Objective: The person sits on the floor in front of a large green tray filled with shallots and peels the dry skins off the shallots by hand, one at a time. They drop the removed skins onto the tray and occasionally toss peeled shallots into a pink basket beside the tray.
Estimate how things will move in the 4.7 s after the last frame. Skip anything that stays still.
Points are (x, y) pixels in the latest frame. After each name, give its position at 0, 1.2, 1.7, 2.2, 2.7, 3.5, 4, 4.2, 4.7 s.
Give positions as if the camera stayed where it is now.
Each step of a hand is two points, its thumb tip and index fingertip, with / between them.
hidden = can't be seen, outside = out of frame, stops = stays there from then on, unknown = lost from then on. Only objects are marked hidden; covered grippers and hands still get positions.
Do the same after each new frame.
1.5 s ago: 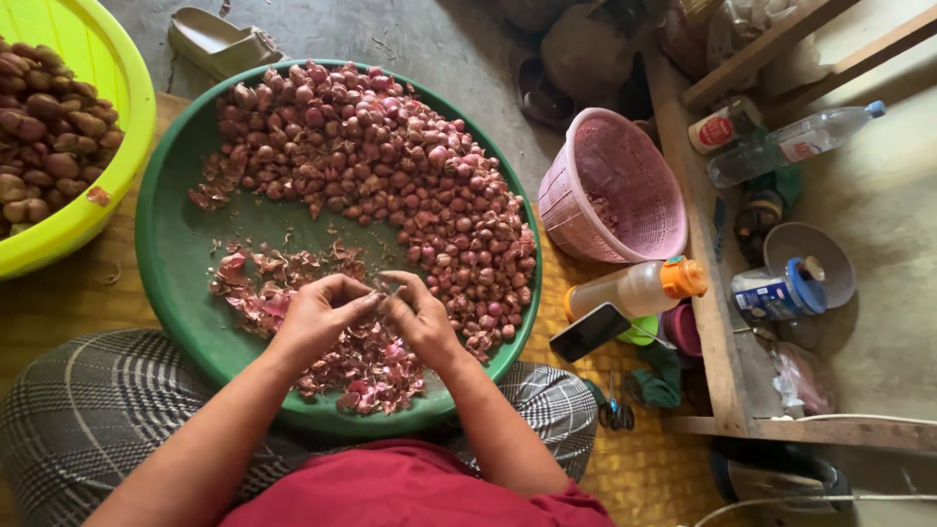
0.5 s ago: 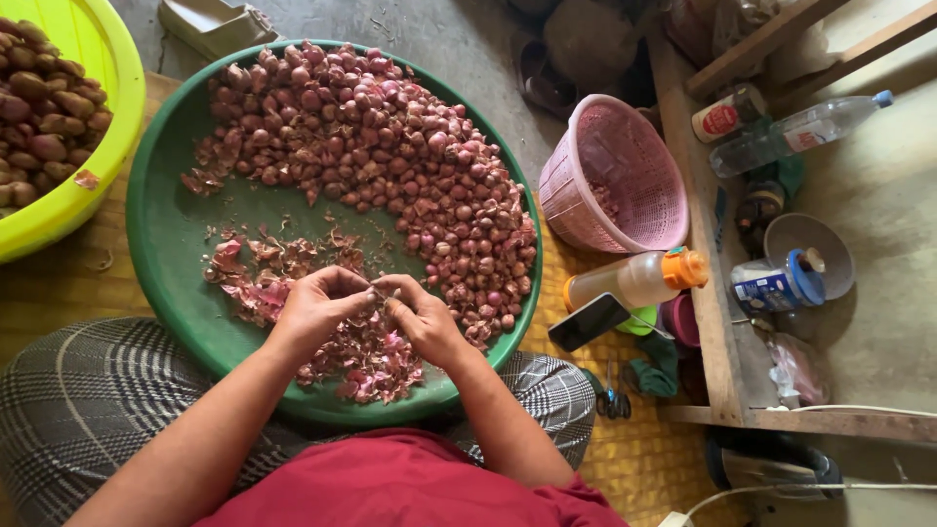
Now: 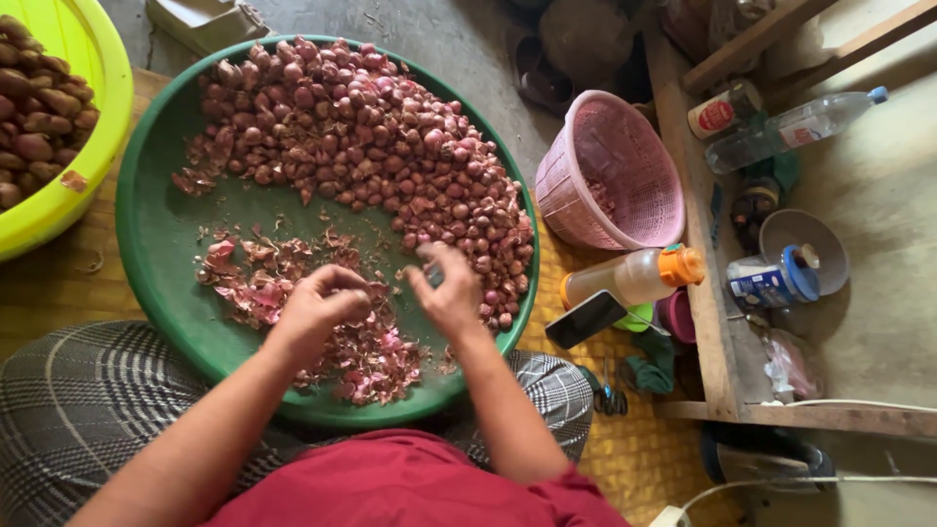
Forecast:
small green-handled knife: (433, 274) (390, 288) (387, 295) (452, 265) (418, 261) (433, 279) (404, 290) (412, 275) (388, 284)
left hand: (368, 286)/(370, 278) (369, 278)/(374, 274) (373, 286)/(369, 282) (353, 273)/(358, 266) (366, 272)/(371, 270) (358, 270)/(362, 274) (379, 288)/(384, 282) (375, 283)/(382, 276) (352, 269)/(352, 263)
right hand: (414, 271)/(421, 252) (389, 297)/(380, 277) (389, 301)/(381, 287) (432, 269)/(439, 250) (409, 270)/(414, 252) (430, 292)/(435, 272) (384, 301)/(382, 291) (400, 286)/(394, 269) (394, 292)/(384, 284)

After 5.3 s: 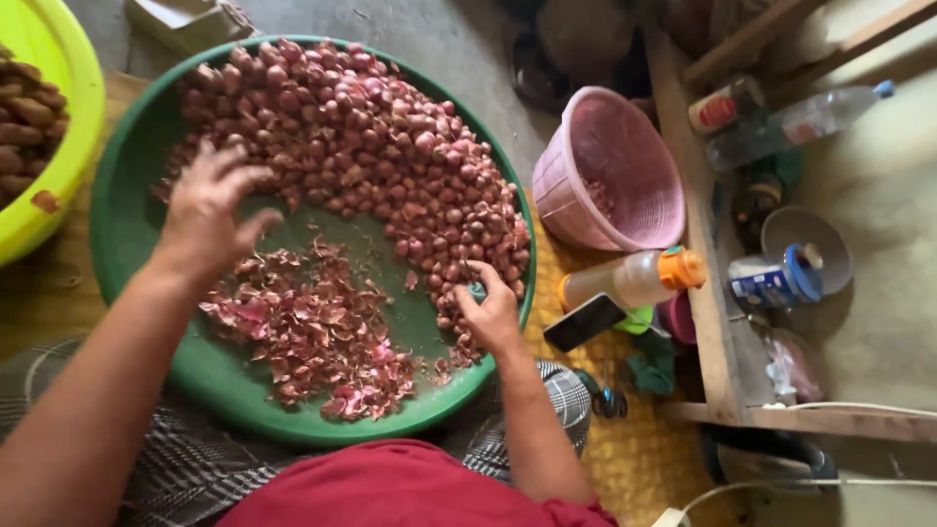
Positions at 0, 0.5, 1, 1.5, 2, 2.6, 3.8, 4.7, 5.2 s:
small green-handled knife: (474, 291) (411, 292) (411, 292) (411, 292) (411, 292) (411, 292) (411, 292) (411, 292) (408, 306)
bunch of dry shallot skins: (313, 325) (317, 328) (283, 298) (504, 199) (553, 198) (598, 196) stops
heap of unpeeled shallots: (369, 155) (369, 155) (369, 155) (369, 155) (369, 155) (369, 155) (369, 155) (375, 148) (353, 168)
left hand: (286, 217)/(277, 166) (296, 260)/(270, 225) (261, 256)/(237, 227) (331, 330)/(345, 304) (333, 313)/(335, 302) (279, 279)/(254, 283) (179, 259)/(161, 256) (357, 25)/(358, 13) (341, 190)/(336, 179)
right hand: (452, 289)/(457, 269) (366, 415)/(359, 321) (277, 292)/(271, 264) (488, 176)/(486, 179) (587, 138)/(620, 120) (377, 395)/(370, 348) (300, 211)/(312, 219) (475, 159)/(484, 126) (410, 218)/(414, 172)

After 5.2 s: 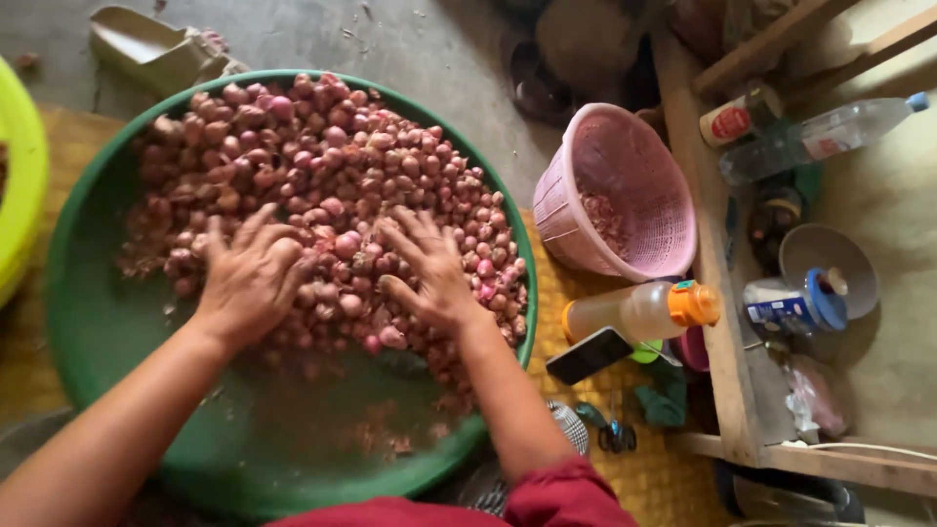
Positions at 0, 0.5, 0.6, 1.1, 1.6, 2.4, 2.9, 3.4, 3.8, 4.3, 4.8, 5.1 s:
small green-handled knife: (393, 362) (391, 379) (402, 377) (364, 392) (361, 387) (396, 394) (527, 292) (534, 254) (539, 225) (368, 394) (364, 399) (368, 389)
pink plastic basket: (615, 195) (615, 195) (615, 195) (615, 195) (615, 195) (615, 195) (615, 195) (617, 191) (570, 154) (570, 191) stops
heap of unpeeled shallots: (329, 220) (328, 250) stops
left hand: (309, 258)/(303, 246) (269, 376)/(274, 366) (278, 395)/(275, 380) (301, 442)/(296, 429) (311, 429)/(304, 430) (340, 456)/(335, 427) (273, 441)/(286, 422) (261, 398)/(284, 359) (296, 382)/(296, 358) (321, 416)/(323, 402) (325, 435)/(324, 412) (325, 434)/(325, 412)
right hand: (390, 279)/(392, 231) (383, 413)/(388, 377) (382, 419)/(392, 384) (338, 456)/(328, 425) (363, 438)/(343, 395) (385, 413)/(389, 397) (530, 292)/(540, 270) (582, 231)/(584, 220) (528, 228)/(544, 206) (358, 435)/(341, 405) (362, 443)/(349, 414) (361, 443)/(355, 412)

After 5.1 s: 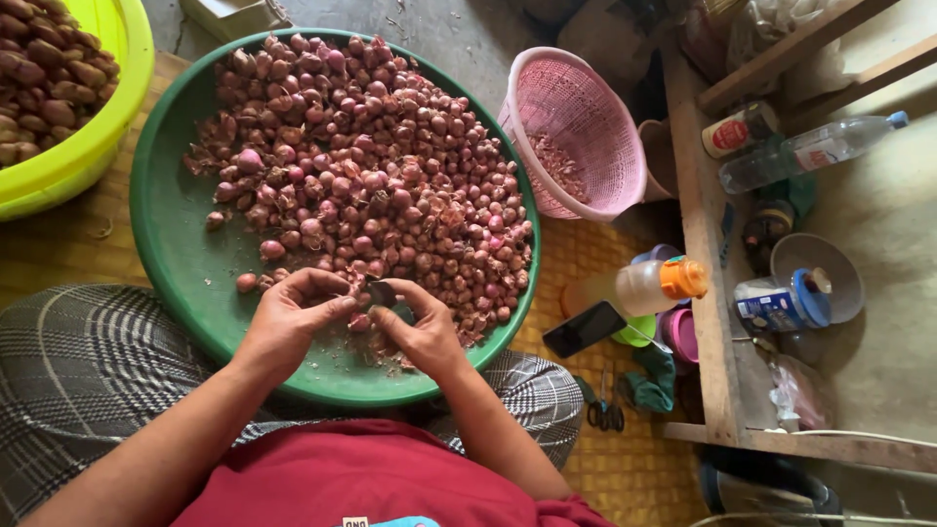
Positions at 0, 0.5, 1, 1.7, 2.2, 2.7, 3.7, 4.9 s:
small green-handled knife: (382, 294) (375, 301) (369, 302) (381, 312) (375, 309) (370, 295) (363, 305) (389, 301)
left hand: (349, 299)/(349, 285) (350, 301)/(346, 283) (350, 303)/(347, 283) (327, 301)/(330, 286) (357, 299)/(356, 294) (353, 296)/(354, 277) (355, 301)/(346, 289) (351, 287)/(370, 299)
right hand: (378, 311)/(375, 288) (380, 310)/(369, 281) (378, 311)/(362, 290) (360, 322)/(364, 290) (356, 318)/(357, 307) (378, 297)/(363, 275) (361, 310)/(358, 302) (368, 305)/(371, 299)

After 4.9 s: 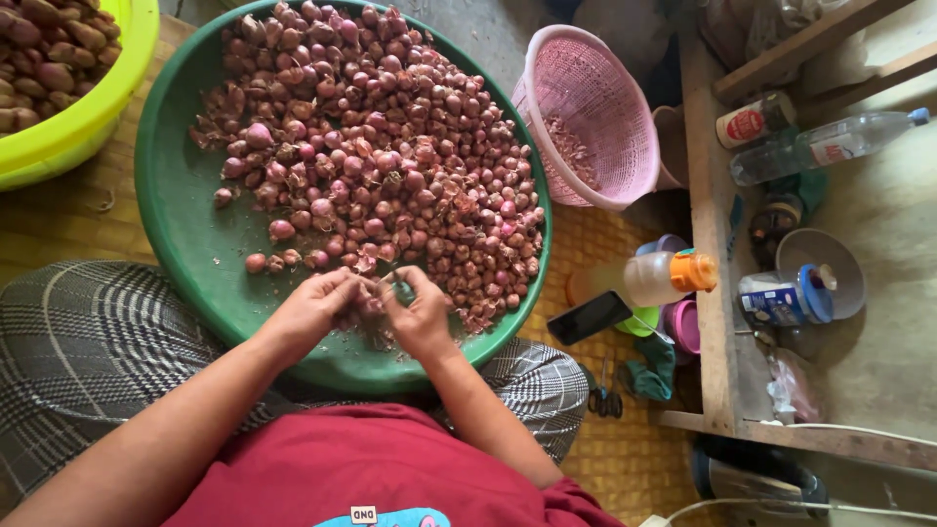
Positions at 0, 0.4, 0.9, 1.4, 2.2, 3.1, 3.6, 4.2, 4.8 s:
small green-handled knife: (401, 287) (380, 297) (377, 287) (387, 283) (377, 275) (372, 288) (382, 287) (371, 280) (374, 277)
small purple shallot: (359, 290) (354, 290) (359, 282) (360, 275) (357, 271) (351, 273) (349, 265) (346, 268) (350, 273)
left hand: (365, 273)/(384, 284) (352, 257)/(364, 274) (365, 275)/(361, 264) (357, 271)/(357, 261) (356, 272)/(347, 263) (352, 266)/(352, 253) (339, 254)/(347, 240) (349, 261)/(349, 244) (354, 271)/(349, 247)
right hand: (381, 290)/(383, 284) (374, 302)/(367, 284) (375, 297)/(364, 275) (392, 291)/(380, 264) (384, 290)/(369, 264) (372, 298)/(356, 273) (388, 296)/(374, 261) (378, 293)/(361, 267) (381, 291)/(365, 267)

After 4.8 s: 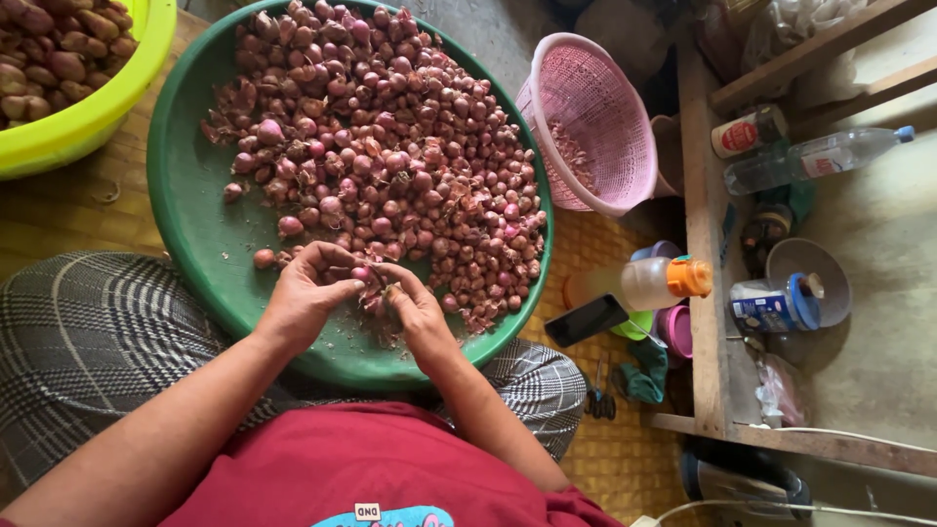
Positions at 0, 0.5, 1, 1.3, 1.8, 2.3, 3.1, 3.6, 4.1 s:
small green-handled knife: (384, 278) (391, 286) (384, 283) (392, 285) (400, 301) (394, 290) (395, 284) (402, 289) (406, 278)
left hand: (367, 272)/(362, 248) (360, 263)/(362, 248) (369, 271)/(370, 261) (360, 262)/(367, 244) (358, 262)/(369, 248) (365, 263)/(372, 251) (247, 146)/(229, 123) (333, 221)/(332, 207) (379, 270)/(385, 263)

